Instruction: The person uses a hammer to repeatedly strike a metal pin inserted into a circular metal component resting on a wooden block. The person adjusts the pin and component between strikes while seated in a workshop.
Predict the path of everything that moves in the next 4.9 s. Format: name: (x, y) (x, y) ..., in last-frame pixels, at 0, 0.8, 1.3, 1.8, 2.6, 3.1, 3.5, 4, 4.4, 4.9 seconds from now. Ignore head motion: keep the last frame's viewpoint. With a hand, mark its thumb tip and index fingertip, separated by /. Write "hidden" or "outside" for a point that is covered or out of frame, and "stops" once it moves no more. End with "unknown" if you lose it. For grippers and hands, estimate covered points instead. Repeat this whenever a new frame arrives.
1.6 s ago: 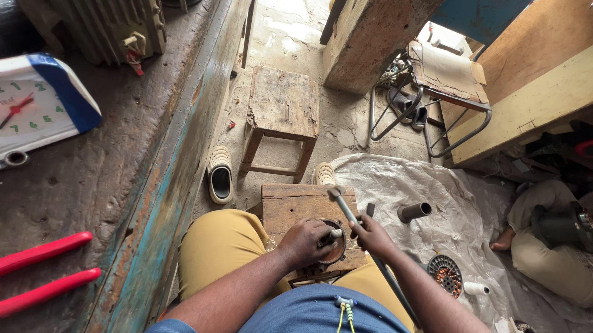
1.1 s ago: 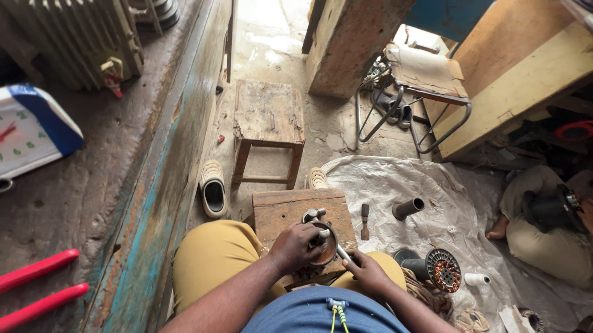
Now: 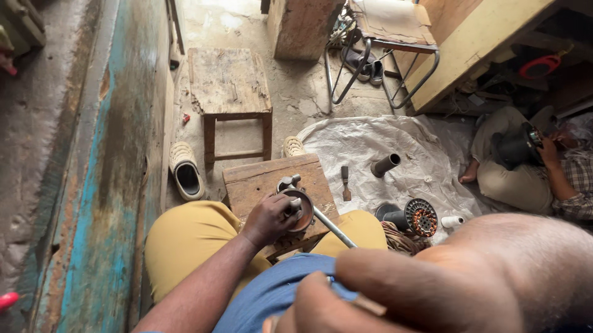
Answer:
short metal pin: (293, 205) (290, 205) (293, 204) (291, 202) (284, 198) (288, 198) stops
right hand: (296, 292)/(294, 279) (305, 280)/(299, 270) (332, 207)/(345, 203) (358, 226)/(360, 222) (305, 195)/(303, 177) (295, 198)/(285, 177) (298, 204)/(302, 187) (297, 202)/(301, 185) (299, 201)/(302, 186) (307, 199)/(307, 189)

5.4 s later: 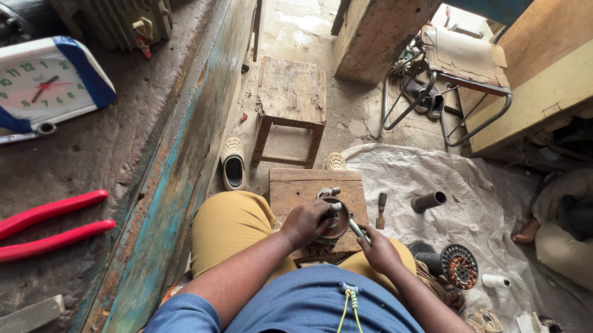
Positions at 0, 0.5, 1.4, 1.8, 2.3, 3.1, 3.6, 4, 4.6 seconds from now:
claw hammer with metal handle: (362, 237) (395, 217) (382, 223) (377, 217) (378, 215) (386, 214) (389, 216) (390, 214) (383, 223)
right hand: (358, 240)/(361, 229) (399, 244)/(402, 226) (394, 244)/(396, 229) (390, 236)/(392, 219) (392, 237)/(393, 220) (389, 239)/(390, 219) (390, 240)/(388, 215) (388, 242)/(385, 217) (392, 247)/(388, 217)

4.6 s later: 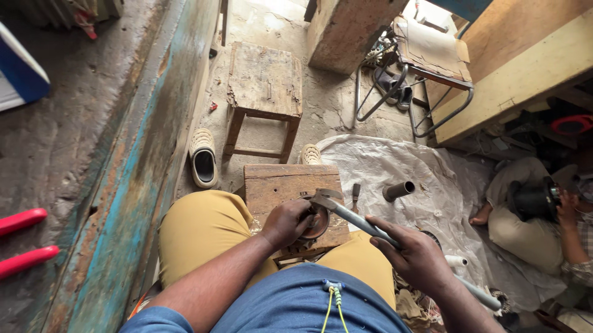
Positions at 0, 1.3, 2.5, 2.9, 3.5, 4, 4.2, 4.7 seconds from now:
claw hammer with metal handle: (375, 231) (371, 227) (371, 225) (369, 230) (371, 231) (373, 232) (374, 232) (369, 218)
left hand: (313, 217)/(310, 212) (317, 220)/(323, 200) (317, 219)/(318, 206) (316, 219)/(316, 208) (316, 218)/(314, 207) (316, 217)/(312, 208) (316, 218)/(314, 207) (316, 217)/(316, 205)
right hand: (373, 244)/(369, 214) (380, 247)/(380, 221) (380, 245)/(380, 219) (376, 248)/(375, 220) (375, 248)/(374, 221) (372, 247)/(370, 221) (372, 247)/(370, 221) (374, 233)/(372, 213)

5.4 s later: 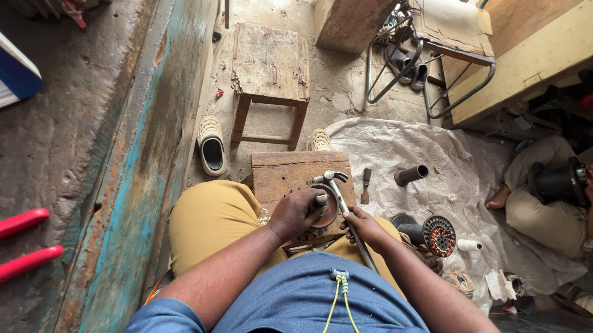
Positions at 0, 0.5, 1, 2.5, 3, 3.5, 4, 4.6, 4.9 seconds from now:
claw hammer with metal handle: (352, 227) (353, 227) (353, 227) (352, 225) (376, 203) (379, 220) (376, 227) (388, 233) (386, 227)
right hand: (345, 213)/(343, 208) (340, 189)/(340, 178) (322, 193)/(315, 180) (344, 221)/(349, 207) (374, 219)/(379, 199) (393, 244)/(394, 219) (393, 250)/(391, 225) (396, 255)/(398, 232) (393, 249)/(393, 227)

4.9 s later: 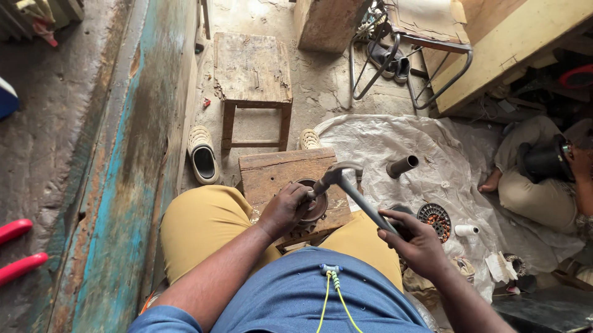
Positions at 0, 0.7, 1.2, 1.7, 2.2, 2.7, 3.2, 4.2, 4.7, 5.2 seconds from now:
claw hammer with metal handle: (372, 213) (349, 220) (355, 232) (355, 232) (350, 226) (358, 207) (366, 206) (374, 215) (408, 265) (404, 266)
left hand: (313, 204)/(313, 194) (312, 203)/(313, 192) (313, 205)/(311, 194) (315, 206)/(312, 196) (315, 203)/(314, 193) (315, 203)/(315, 190) (317, 203)/(315, 191) (304, 204)/(304, 191) (302, 205)/(302, 187) (300, 205)/(299, 188)
right hand: (381, 234)/(381, 213) (350, 223)/(350, 210) (316, 190)/(306, 177) (313, 196)/(312, 180) (336, 198)/(340, 188) (348, 206)/(352, 192) (364, 218)/(363, 192) (368, 227)/(367, 206) (400, 242)/(397, 241) (411, 249)/(396, 254)

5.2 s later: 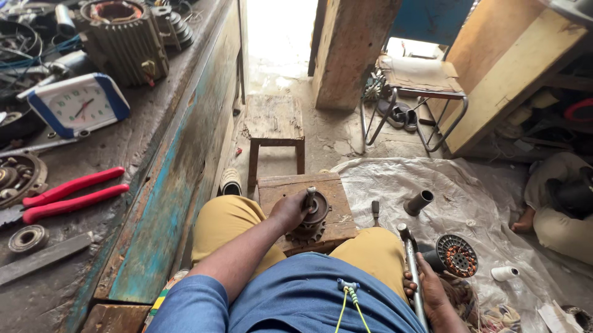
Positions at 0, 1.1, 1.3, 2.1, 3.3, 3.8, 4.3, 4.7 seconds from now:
claw hammer with metal handle: (413, 268) (407, 257) (405, 256) (408, 263) (403, 265) (432, 292) (396, 271) (390, 273)
right hand: (420, 254)/(409, 262) (397, 259)/(404, 254) (397, 262)/(405, 254) (401, 269)/(411, 259) (395, 270)/(412, 265) (425, 296)/(430, 285) (395, 284)/(398, 268) (389, 287)/(392, 273)

